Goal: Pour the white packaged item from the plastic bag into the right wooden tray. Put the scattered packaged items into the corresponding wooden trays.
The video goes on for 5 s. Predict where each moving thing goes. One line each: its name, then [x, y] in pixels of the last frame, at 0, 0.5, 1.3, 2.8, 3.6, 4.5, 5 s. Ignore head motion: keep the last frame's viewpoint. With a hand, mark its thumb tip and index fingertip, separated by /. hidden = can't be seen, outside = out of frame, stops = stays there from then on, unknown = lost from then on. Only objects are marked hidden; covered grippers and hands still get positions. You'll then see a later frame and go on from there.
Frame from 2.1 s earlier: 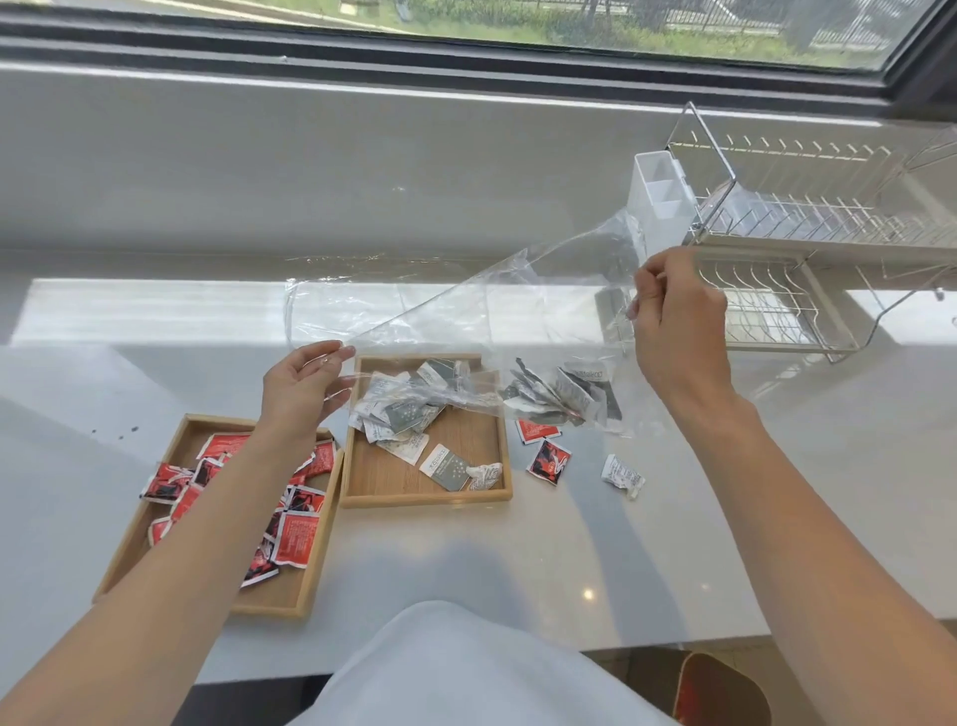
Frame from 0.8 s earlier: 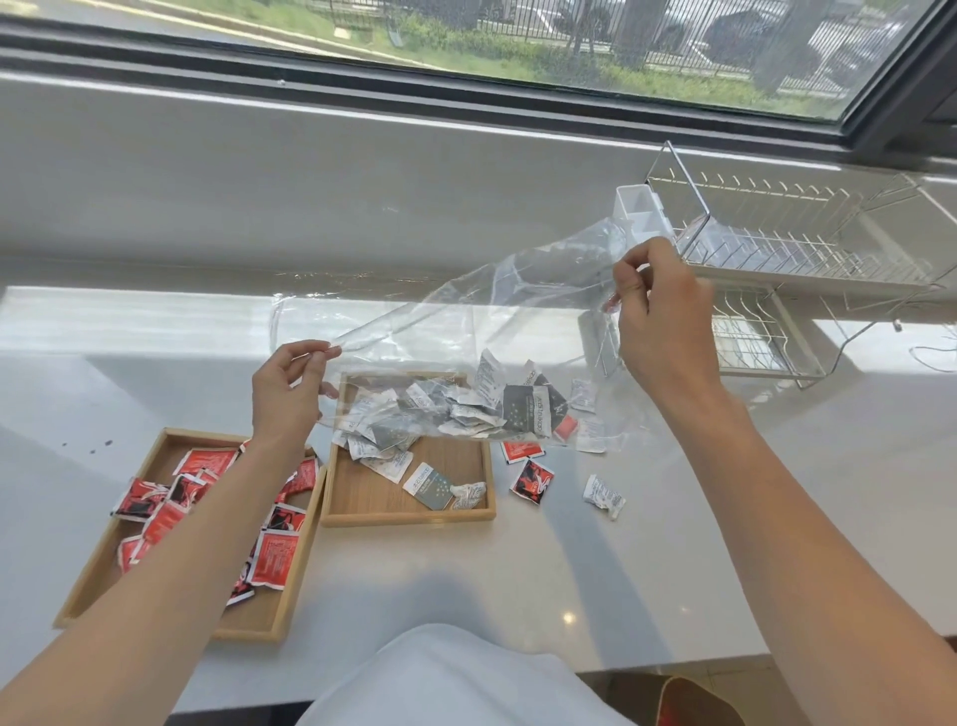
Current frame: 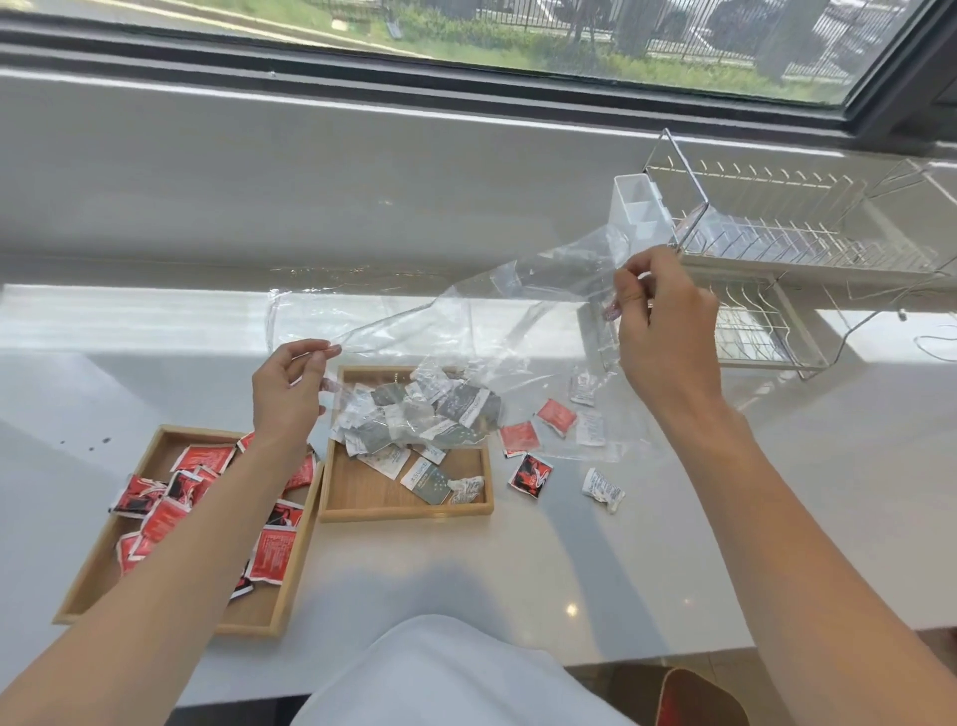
clear plastic bag: [501, 344] [501, 347] [504, 356] [386, 313] [380, 275] [384, 307] [382, 311]
left hand: [319, 354]/[326, 346] [312, 357]/[319, 349] [314, 355]/[321, 339] [351, 289]/[343, 293] [332, 222]/[342, 205] [380, 247]/[379, 236] [398, 306]/[384, 284]
right hand: [629, 273]/[622, 282] [637, 270]/[630, 278] [648, 294]/[640, 296] [517, 323]/[496, 317] [461, 350]/[460, 345] [457, 348]/[477, 331] [411, 306]/[421, 275]

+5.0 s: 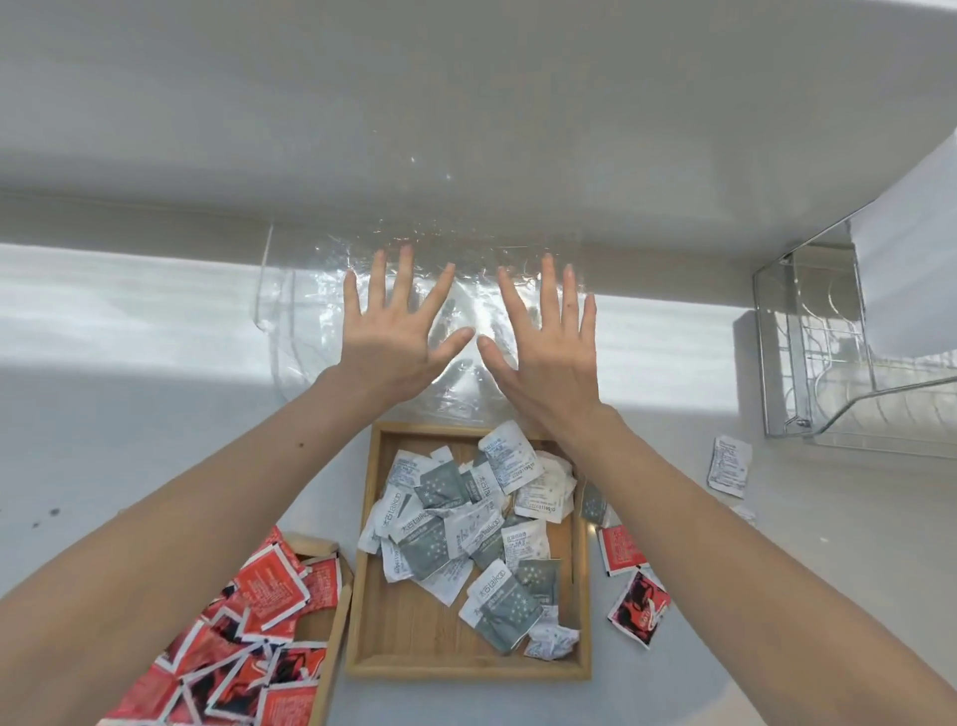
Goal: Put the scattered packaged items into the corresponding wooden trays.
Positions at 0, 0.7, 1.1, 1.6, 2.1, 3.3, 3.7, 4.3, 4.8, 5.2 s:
red and black packet: [640, 608] [640, 608] [640, 608] [640, 608] [640, 608] [652, 607] [655, 572] [670, 578] [690, 521] [694, 532]
red packet: [621, 548] [621, 548] [621, 548] [621, 548] [621, 548] [621, 548] [636, 535] [652, 565] [682, 512] [685, 522]
red packet: [686, 513] [686, 513] [686, 513] [686, 513] [686, 513] [686, 513] [686, 513] [686, 513] [701, 520] [703, 533]
white packet: [734, 639] [734, 639] [734, 639] [734, 639] [734, 639] [735, 634] [750, 633] [769, 592] [784, 559] [773, 558]
white packet: [733, 536] [733, 536] [733, 536] [733, 536] [733, 536] [733, 536] [733, 536] [730, 532] [745, 563] [735, 565]
left hand: [467, 328]/[444, 276] [444, 340]/[431, 289] [475, 383]/[463, 331] [562, 588]/[568, 513] [661, 696]/[666, 625] [660, 629]/[630, 579] [654, 586]/[643, 579] [671, 582]/[671, 531] [688, 545]/[688, 493] [683, 541]/[680, 509]
right hand: [487, 332]/[507, 274] [505, 330]/[509, 287] [583, 394]/[601, 341] [723, 600]/[755, 532] [790, 677]/[812, 614] [726, 649]/[731, 588] [735, 638]/[744, 625] [735, 557]/[736, 501] [769, 575]/[775, 538] [759, 568]/[762, 546]

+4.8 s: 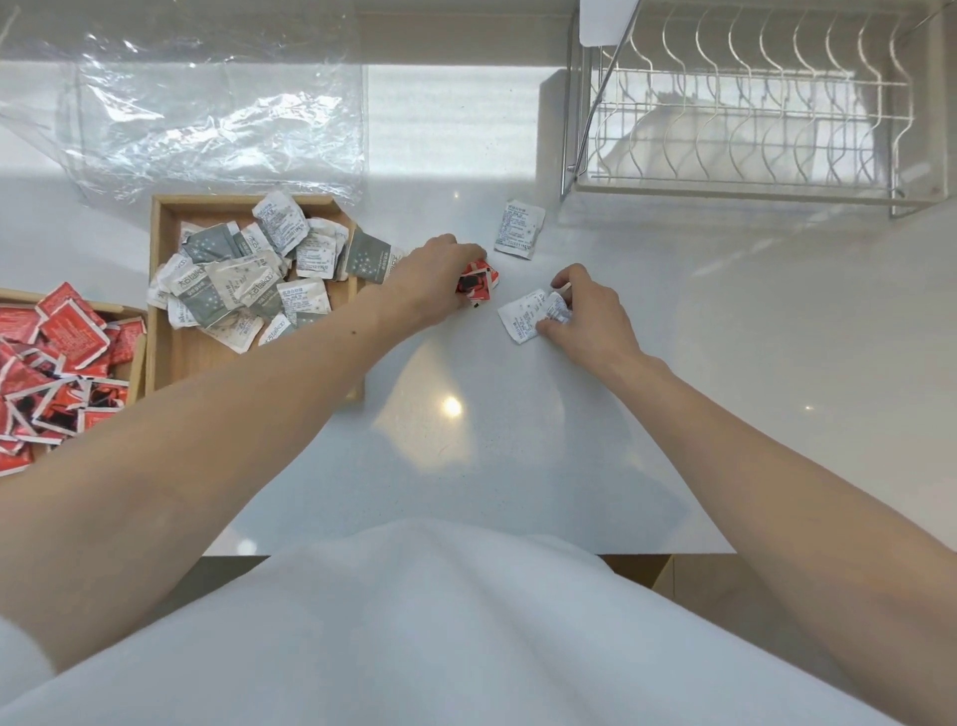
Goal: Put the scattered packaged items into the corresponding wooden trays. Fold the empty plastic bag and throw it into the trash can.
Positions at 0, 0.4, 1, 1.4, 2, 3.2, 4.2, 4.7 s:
red and black packet: [474, 281] [469, 286] [403, 306] [360, 307] [262, 336] [37, 389] [77, 438] hidden
red packet: [478, 280] [473, 285] [408, 305] [367, 305] [272, 329] [71, 376] [100, 413] hidden
red packet: [484, 280] [478, 286] [414, 303] [373, 302] [271, 328] [58, 381] [80, 413] hidden
white packet: [555, 305] [546, 306] [506, 235] [488, 250] [392, 274] [241, 328] [213, 365] [219, 363]
white packet: [525, 316] [516, 318] [494, 250] [464, 259] [377, 285] [236, 321] [195, 364] [195, 364]
white packet: [519, 229] [519, 229] [509, 223] [486, 246] [387, 268] [252, 316] [232, 341] [239, 349]
grey and white packet: [368, 256] [368, 256] [368, 256] [368, 256] [367, 250] [244, 310] [226, 341] hidden
left hand: [468, 300]/[476, 258] [459, 295]/[452, 264] [418, 319]/[406, 288] [380, 318]/[364, 293] [284, 342]/[262, 331] [66, 401]/[47, 378] [89, 449]/[51, 395] [90, 347]/[78, 306]
right hand: [543, 323]/[556, 292] [535, 317]/[544, 300] [501, 253]/[528, 213] [473, 269]/[489, 231] [379, 293]/[385, 253] [194, 352]/[272, 322] [213, 353]/[242, 314] [229, 300]/[256, 265]

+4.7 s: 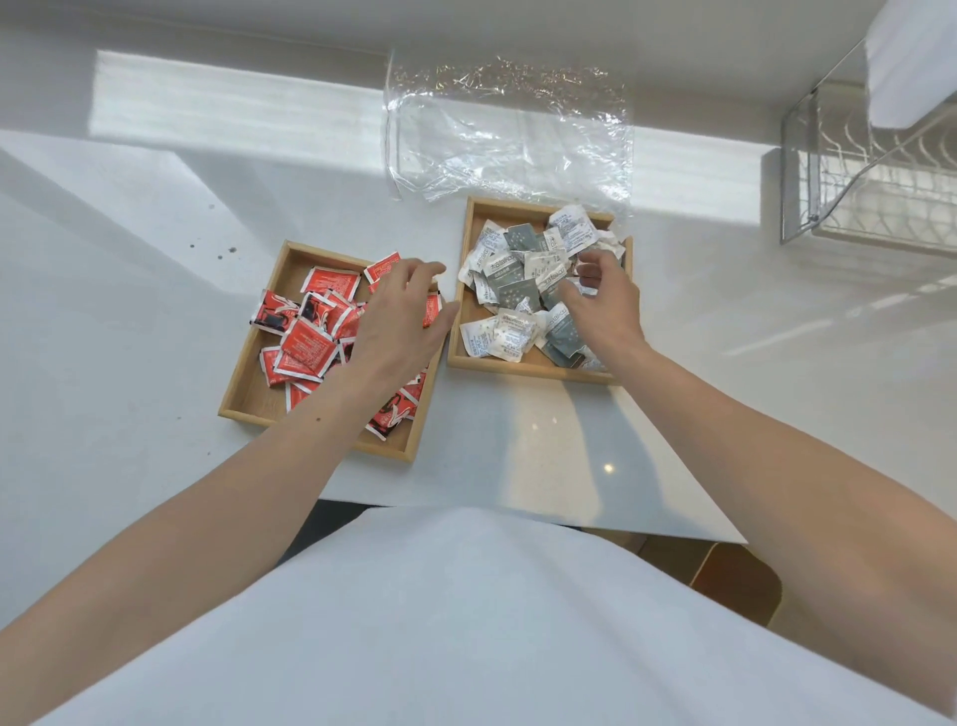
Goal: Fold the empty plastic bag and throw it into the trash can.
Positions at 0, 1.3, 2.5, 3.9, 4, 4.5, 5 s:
clear plastic bag: [516, 138] [523, 139] outside hidden hidden hidden hidden
clear plastic bag: [486, 123] [492, 118] outside hidden hidden hidden hidden
left hand: [455, 300]/[443, 266] [522, 121]/[508, 83] outside unknown
right hand: [564, 277]/[580, 255] [592, 161]/[591, 158] outside unknown

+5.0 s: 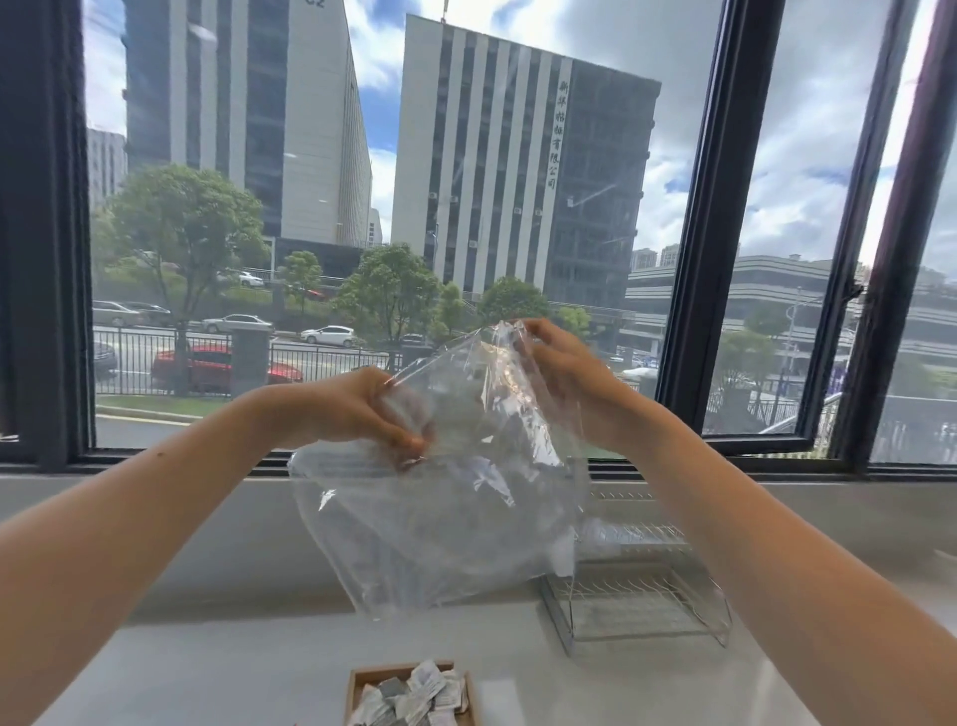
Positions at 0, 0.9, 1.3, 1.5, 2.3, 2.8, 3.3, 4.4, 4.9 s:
clear plastic bag: [449, 472] [444, 408] [418, 411] [418, 408] [486, 482] [640, 645] outside outside outside
clear plastic bag: [446, 486] [441, 424] [415, 424] [415, 420] [486, 490] [640, 652] outside outside outside
left hand: [420, 450]/[422, 439] [400, 397]/[405, 379] [389, 401]/[370, 379] [382, 383]/[377, 371] [428, 471]/[433, 442] [588, 647]/[602, 591] outside outside outside
right hand: [531, 340]/[498, 338] [486, 416]/[475, 384] [435, 408]/[449, 378] [457, 414]/[456, 378] [582, 474]/[542, 465] [748, 650]/[681, 592] outside outside outside

